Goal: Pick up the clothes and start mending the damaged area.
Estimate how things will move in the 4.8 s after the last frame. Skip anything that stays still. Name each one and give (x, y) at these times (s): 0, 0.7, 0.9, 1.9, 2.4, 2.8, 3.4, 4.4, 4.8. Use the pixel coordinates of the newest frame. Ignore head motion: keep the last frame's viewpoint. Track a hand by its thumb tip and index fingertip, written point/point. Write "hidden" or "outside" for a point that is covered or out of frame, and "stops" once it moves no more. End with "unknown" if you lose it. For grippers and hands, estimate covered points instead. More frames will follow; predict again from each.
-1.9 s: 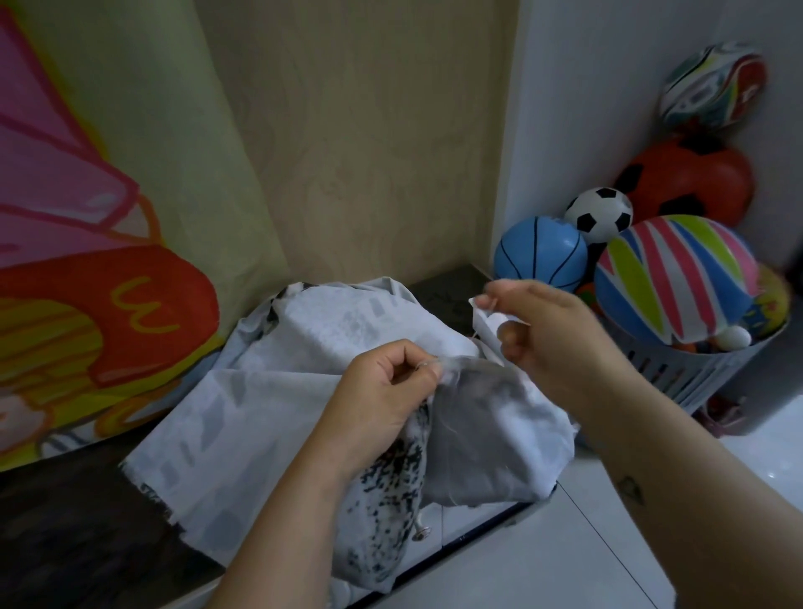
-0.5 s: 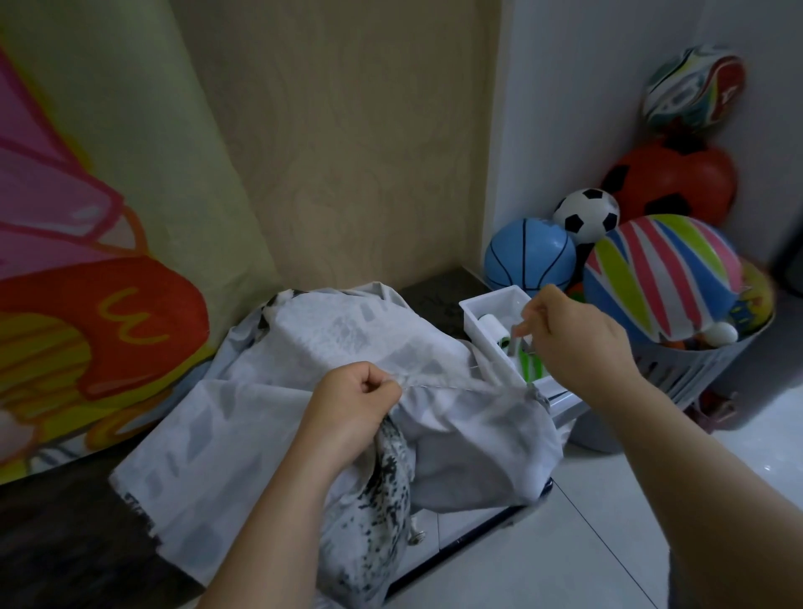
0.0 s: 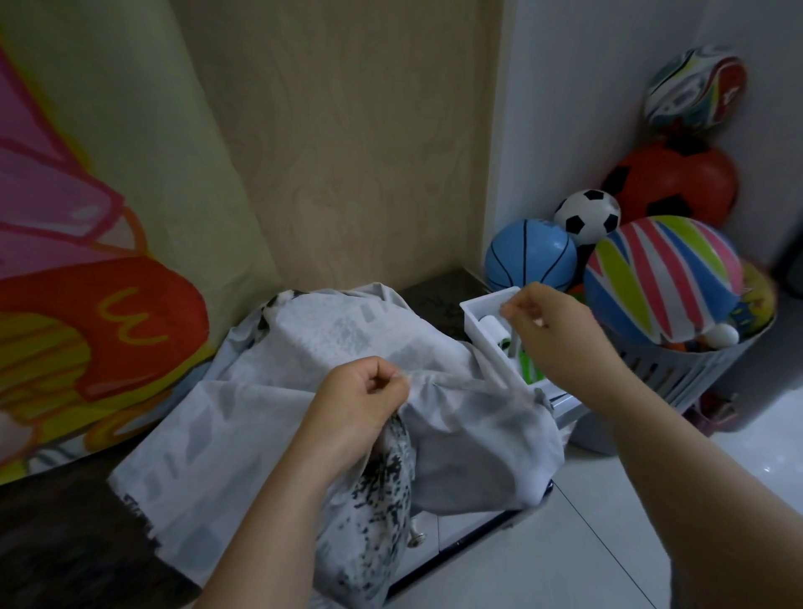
sewing needle with white thread: hidden hidden hidden hidden hidden (517, 243) (439, 311) (427, 337) (450, 346)
left hand: (406, 376)/(408, 394) (422, 389)/(430, 400) (420, 387)/(428, 399) (416, 386)/(425, 394) (418, 369)/(428, 386) (408, 372)/(418, 385) (408, 368)/(417, 378) (402, 369)/(414, 379) (398, 371)/(408, 389)
right hand: (503, 301)/(503, 311) (453, 361)/(445, 366) (458, 376)/(437, 385) (444, 376)/(423, 387) (410, 387)/(407, 385) (519, 260)/(507, 245) (422, 328)/(430, 348) (419, 333)/(427, 349) (431, 318)/(436, 341)

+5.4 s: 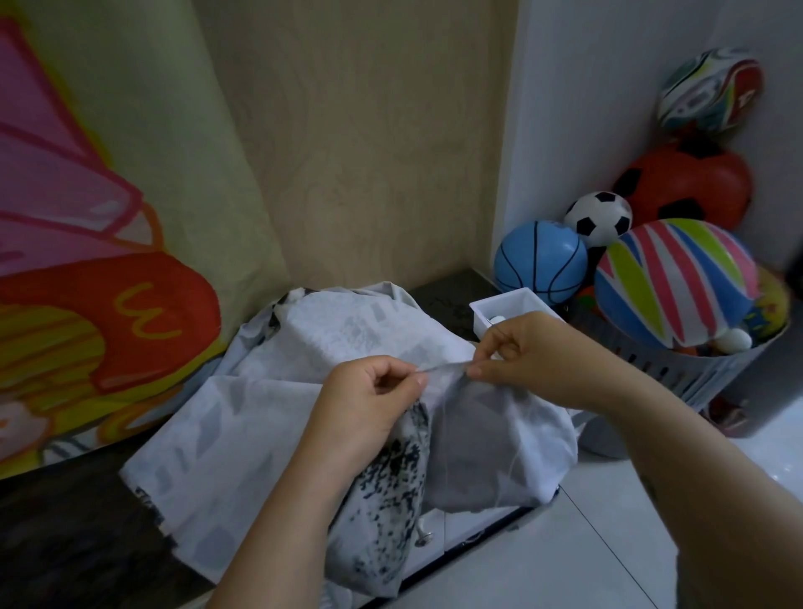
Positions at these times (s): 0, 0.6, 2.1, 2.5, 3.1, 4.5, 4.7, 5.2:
sewing needle with white thread: hidden hidden (417, 365) (424, 354) (486, 308) (542, 280) (498, 298) hidden
left hand: (426, 372)/(430, 379) (422, 367)/(427, 375) (411, 358)/(421, 363) (438, 370)/(444, 383) (438, 373)/(446, 385) (431, 372)/(425, 394) (424, 371)/(422, 392) (439, 389)/(442, 393)
right hand: (455, 369)/(466, 371) (456, 396)/(449, 423) (420, 377)/(413, 371) (429, 351)/(429, 383) (497, 296)/(489, 296) (555, 264)/(553, 261) (499, 299)/(505, 302) (477, 398)/(485, 391)

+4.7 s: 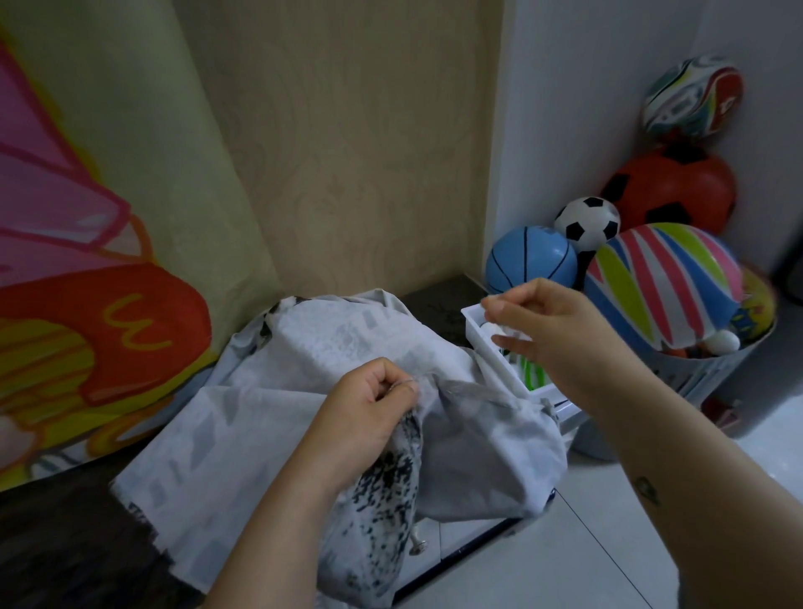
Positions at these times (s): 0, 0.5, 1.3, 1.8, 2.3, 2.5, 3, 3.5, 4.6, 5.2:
sewing needle with white thread: (486, 305) hidden hidden hidden hidden hidden hidden (496, 248) (444, 306) (447, 427)
left hand: (414, 379)/(412, 400) (429, 396)/(432, 401) (419, 395)/(425, 399) (417, 392)/(423, 399) (420, 394)/(426, 398) (421, 393)/(428, 398) (422, 376)/(430, 388) (398, 374)/(412, 388) (403, 380)/(415, 395) (410, 372)/(416, 383)
right hand: (487, 306)/(493, 309) (467, 405)/(475, 398) (454, 377)/(439, 384) (456, 376)/(444, 382) (452, 378)/(437, 385) (446, 383)/(428, 387) (406, 395)/(405, 391) (501, 258)/(498, 263) (454, 291)/(475, 315) (405, 389)/(421, 382)

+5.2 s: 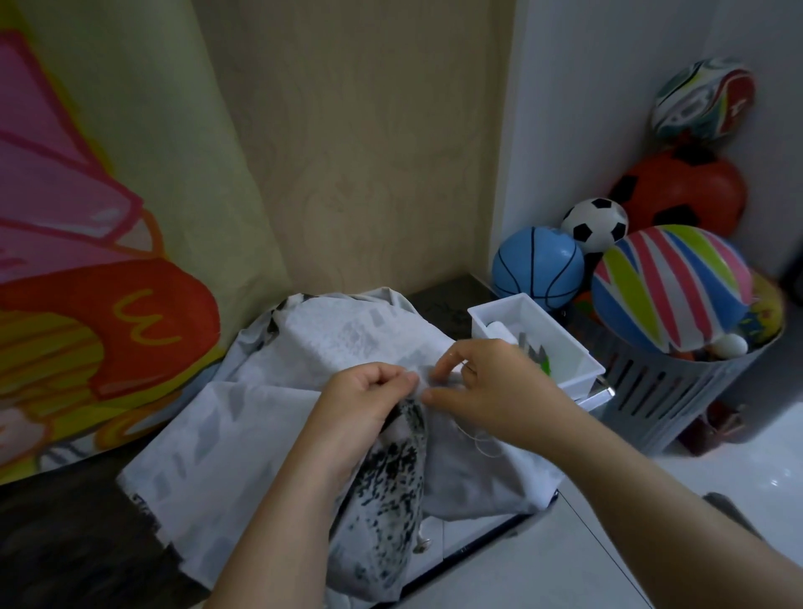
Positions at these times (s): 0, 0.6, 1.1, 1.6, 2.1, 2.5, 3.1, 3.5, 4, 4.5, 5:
light grey patterned garment: (364, 427) (364, 426) (366, 424) (366, 432) (337, 456) (311, 455) (294, 456) (294, 449) (311, 449) (355, 429) (341, 408)
sewing needle with white thread: (458, 424) (447, 325) (335, 604) stops
left hand: (418, 370)/(424, 380) (398, 371)/(408, 384) (417, 374)/(423, 383) (371, 404)/(383, 392) (319, 417)/(324, 423) (323, 480)/(333, 466) (313, 438)/(289, 451) (335, 433)/(275, 398) (315, 418)/(307, 426) (138, 428)/(162, 409) (124, 432)/(159, 393)
right hand: (413, 386)/(430, 379) (445, 318)/(467, 328) (425, 377)/(427, 357) (417, 367)/(430, 381) (378, 389)/(389, 392) (320, 372)/(337, 370) (257, 405)/(290, 406) (242, 392)/(282, 399) (319, 348)/(348, 356) (365, 361)/(379, 364) (400, 300)/(409, 302)

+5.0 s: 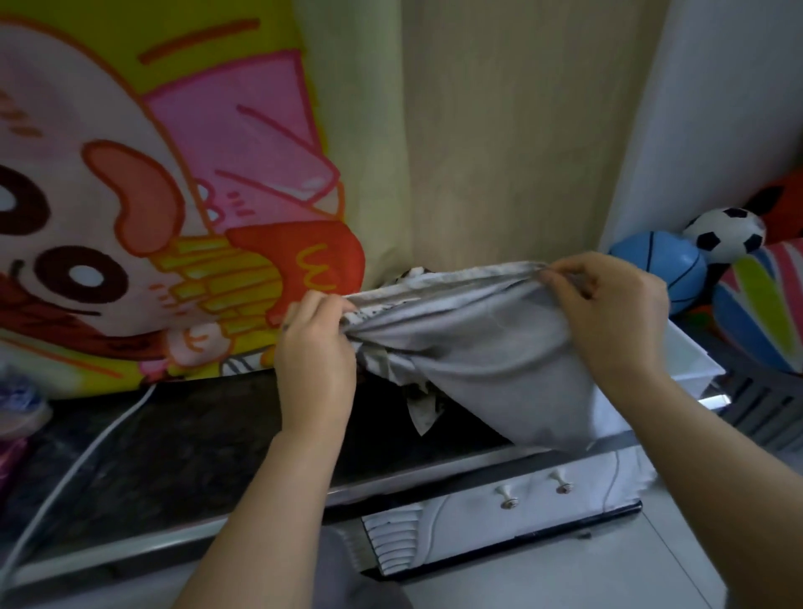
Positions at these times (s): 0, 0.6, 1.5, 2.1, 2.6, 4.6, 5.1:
light grey patterned garment: (483, 345) (456, 371) (466, 374) (466, 377) (477, 365) (457, 367) (450, 366)
sewing needle with white thread: (555, 404) (555, 404) (555, 404) (555, 404) (555, 404) (721, 309) (798, 362)
left hand: (323, 336)/(348, 313) (424, 356)/(411, 323) (476, 337)/(469, 319) (486, 349)/(488, 352) (497, 312)/(510, 325) (449, 321)/(444, 332) unknown
right hand: (546, 264)/(549, 269) (496, 326)/(493, 330) (494, 322)/(498, 330) (497, 348)/(505, 347) (520, 331)/(522, 337) (714, 308)/(710, 301) outside

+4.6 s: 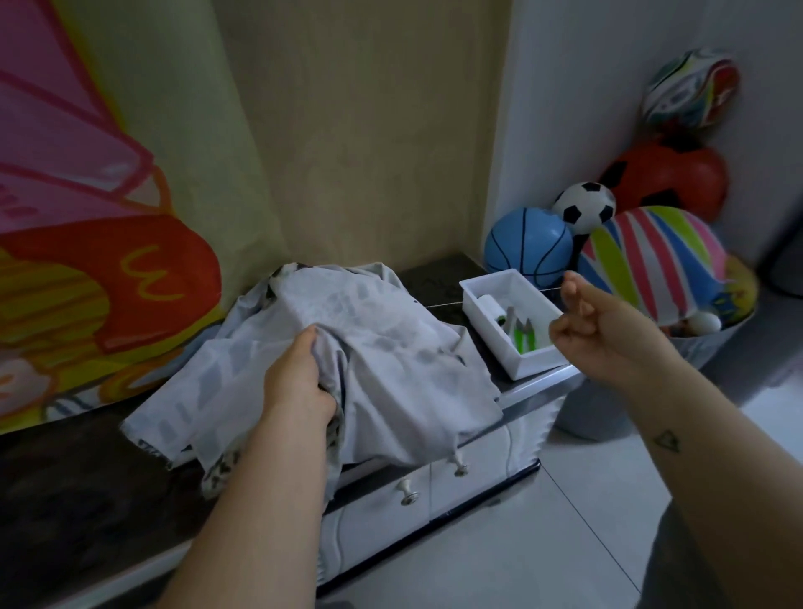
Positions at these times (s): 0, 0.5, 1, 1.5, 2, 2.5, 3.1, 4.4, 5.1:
light grey patterned garment: (339, 370) (333, 369) (328, 368) (343, 385) (333, 389) (328, 386) stops
sewing needle with white thread: (555, 289) (621, 324) (618, 327) (518, 323) (409, 318) (392, 360) (399, 368) hidden (387, 314)
right hand: (568, 281)/(564, 275) (689, 327)/(670, 311) (658, 306)/(653, 290) (465, 299)/(445, 309) (406, 350)/(397, 363) (377, 377)/(416, 414) (397, 390)/(429, 414) (383, 364)/(399, 394) (413, 286)/(404, 319)

